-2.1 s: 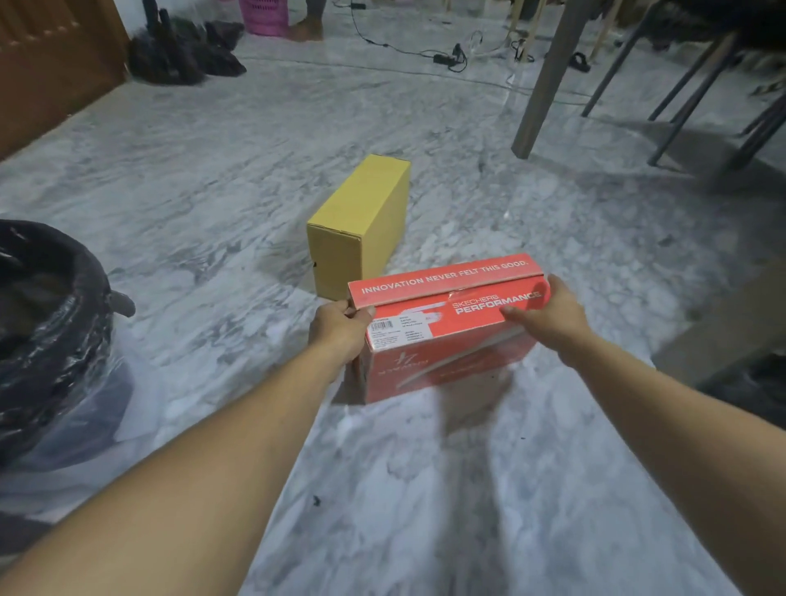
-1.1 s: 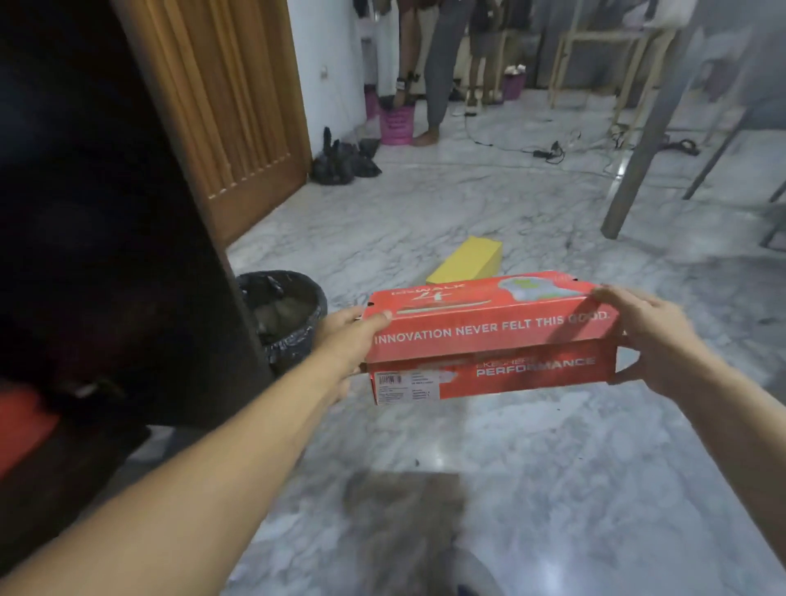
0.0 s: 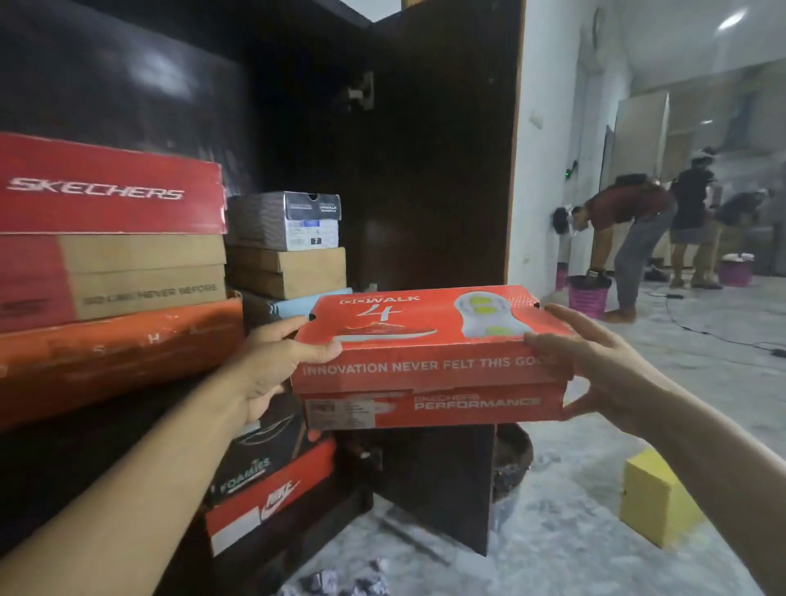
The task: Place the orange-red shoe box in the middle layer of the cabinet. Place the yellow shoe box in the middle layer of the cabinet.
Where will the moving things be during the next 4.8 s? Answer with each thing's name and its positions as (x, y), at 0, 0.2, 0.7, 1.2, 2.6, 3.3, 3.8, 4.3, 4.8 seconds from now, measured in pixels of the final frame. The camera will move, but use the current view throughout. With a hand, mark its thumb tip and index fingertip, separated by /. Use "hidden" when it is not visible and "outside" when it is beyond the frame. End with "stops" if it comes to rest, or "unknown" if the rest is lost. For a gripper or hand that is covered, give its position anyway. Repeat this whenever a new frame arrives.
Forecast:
orange-red Skechers shoe box: (432, 356) (382, 303) (273, 116) (141, 48) (58, 78) stops
yellow shoe box: (658, 498) (658, 498) (658, 498) (658, 498) (658, 498) (658, 498) (658, 498) (671, 474) (668, 484)
left hand: (348, 353)/(339, 327) (307, 299)/(268, 267) (196, 92)/(161, 70) (59, 16)/(14, 1) (261, 190)/(259, 170) (582, 437)/(570, 415) (625, 498)/(605, 479) (621, 476)/(614, 490) (631, 465)/(623, 470)
right hand: (525, 330)/(539, 301) (466, 290)/(482, 256) (371, 120)/(394, 106) (226, 39)/(265, 56) (311, 169)/(330, 168) (640, 418)/(656, 423) (672, 490)/(675, 471) (663, 518)/(647, 477) (672, 522)/(653, 472)

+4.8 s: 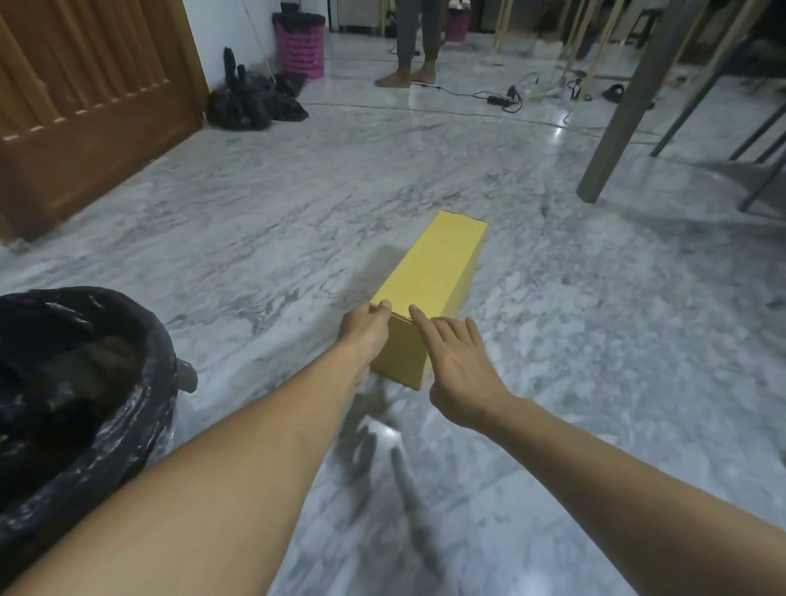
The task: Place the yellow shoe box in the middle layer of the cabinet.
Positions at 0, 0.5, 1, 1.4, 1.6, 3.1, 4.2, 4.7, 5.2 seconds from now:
yellow shoe box: (430, 289) (456, 300) (519, 335) (546, 385) (551, 436) hidden hidden hidden hidden
left hand: (386, 296)/(377, 302) (397, 308)/(378, 294) (417, 327)/(419, 304) (443, 324)/(427, 352) (414, 341)/(396, 357) unknown
right hand: (447, 374)/(417, 301) (513, 310)/(524, 274) (579, 296)/(620, 284) (628, 324)/(636, 348) (656, 349)/(654, 362) unknown

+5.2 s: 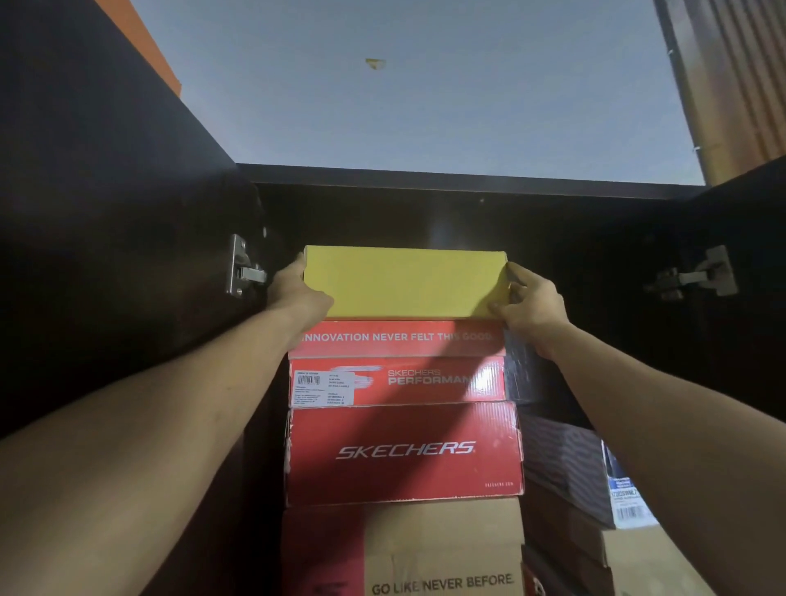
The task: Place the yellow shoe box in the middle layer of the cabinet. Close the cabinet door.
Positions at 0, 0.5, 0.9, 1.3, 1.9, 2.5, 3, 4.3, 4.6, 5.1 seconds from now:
dark wooden cabinet door: (743, 344) (743, 344) (743, 344) (743, 344) (743, 344) outside outside outside (670, 560) (670, 560)
left hand: (328, 303)/(313, 255) (314, 313)/(303, 317) (387, 334)/(365, 296) (682, 518)/(635, 469) outside unknown
right hand: (495, 307)/(504, 282) (483, 307)/(488, 309) (554, 321)/(562, 307) outside unknown

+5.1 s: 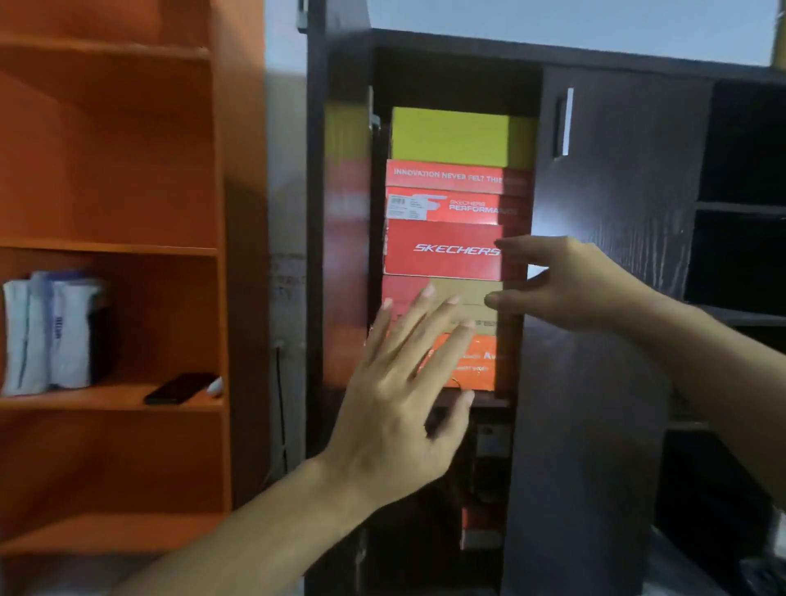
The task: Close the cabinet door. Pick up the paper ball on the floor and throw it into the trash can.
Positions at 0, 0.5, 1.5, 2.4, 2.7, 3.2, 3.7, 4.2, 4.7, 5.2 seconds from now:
dark wooden cabinet door: (338, 295) (331, 286) (448, 305) (431, 292) (424, 304) (498, 516) stops
left hand: (469, 385)/(462, 314) (315, 370)/(296, 309) (521, 431)/(506, 366) (479, 416)/(490, 348) (478, 418)/(488, 354) (570, 498)/(573, 434) outside/(745, 567) outside outside outside
right hand: (484, 302)/(492, 240) (312, 256)/(340, 171) (550, 311)/(569, 282) (515, 340)/(518, 292) (525, 357)/(519, 303) (631, 476)/(630, 439) outside outside outside outside

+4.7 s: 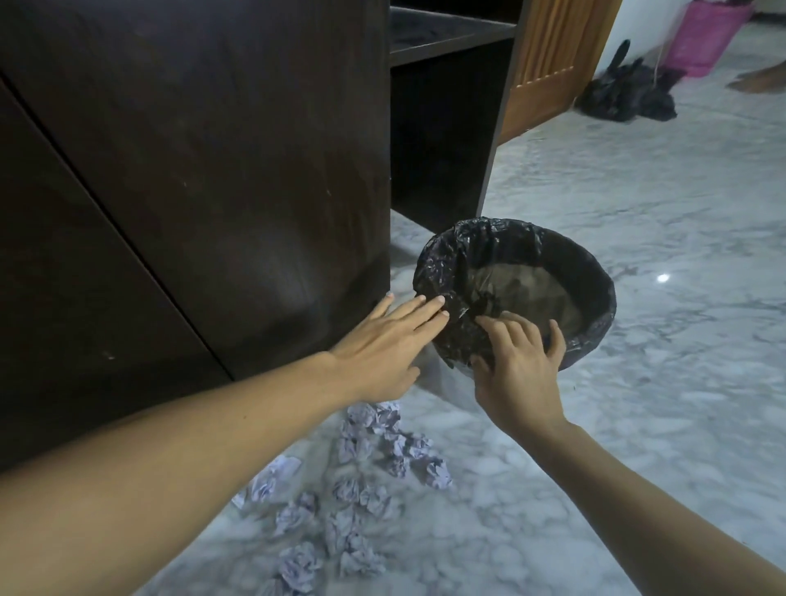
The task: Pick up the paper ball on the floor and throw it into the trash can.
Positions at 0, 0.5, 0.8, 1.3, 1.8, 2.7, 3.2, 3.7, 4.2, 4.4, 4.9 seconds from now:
handful of crumpled paper balls: (295, 571) (295, 571) (295, 571) (306, 537) (308, 529) (311, 515) (315, 507) (319, 506) (367, 346) (443, 259) (501, 297)
handful of crumpled paper balls: (354, 541) (354, 541) (354, 541) (343, 523) (352, 510) (364, 492) (359, 507) (371, 503) (422, 312) (512, 256) (563, 258)
left hand: (419, 362)/(449, 303) (337, 506)/(297, 422) outside/(290, 505) (349, 555)/(322, 485) (345, 541)/(312, 485) (329, 531)/(313, 506) (340, 521)/(332, 476) (321, 515)/(323, 497) (368, 352)/(367, 326) (444, 268)/(441, 246) (533, 246)/(499, 228)
right hand: (483, 367)/(482, 327) (408, 469)/(419, 413) (400, 559)/(389, 447) (355, 549)/(343, 489) (367, 520)/(359, 467) (404, 502)/(373, 486) (353, 544)/(357, 498) (382, 515)/(373, 509) (424, 327)/(426, 311) (506, 257)/(514, 243) (556, 273)/(564, 256)

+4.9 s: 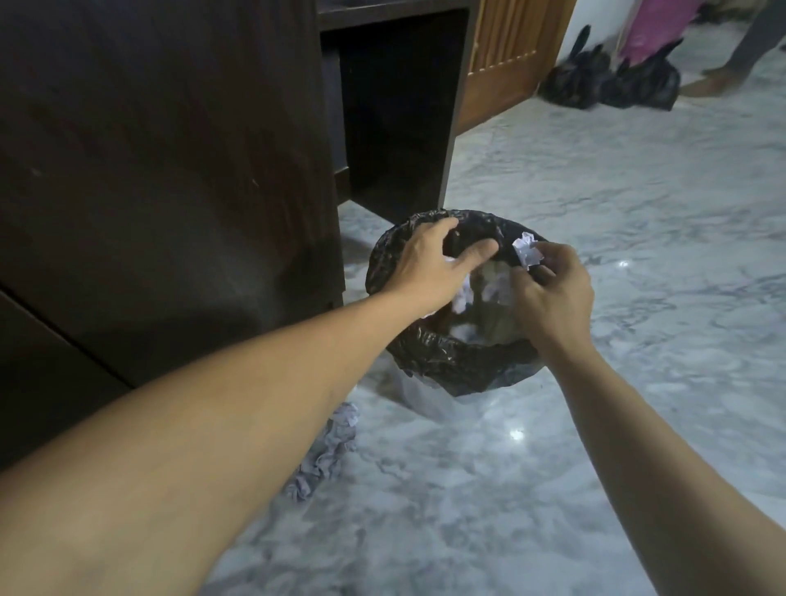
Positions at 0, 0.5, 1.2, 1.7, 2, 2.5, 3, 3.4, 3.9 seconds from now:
handful of crumpled paper balls: (205, 474) (205, 474) (205, 474) (205, 474) (233, 453) (248, 456) (258, 394) (378, 254) (439, 315)
handful of crumpled paper balls: (338, 430) (338, 430) (338, 430) (338, 430) (335, 440) (342, 438) (342, 402) (474, 266) hidden
left hand: (492, 240)/(457, 219) (408, 198)/(414, 244) (223, 463)/(180, 452) (262, 493)/(192, 451) (285, 481)/(253, 437) (264, 500)/(268, 475) (251, 428)/(271, 398) (376, 265)/(370, 243) (462, 274)/(429, 235)
right hand: (519, 269)/(527, 249) (488, 272)/(506, 274) (310, 420)/(316, 397) (325, 473)/(341, 374) (317, 479)/(308, 409) (337, 454)/(324, 406) (328, 415)/(311, 363) (446, 273)/(457, 239) (504, 269)/(523, 242)

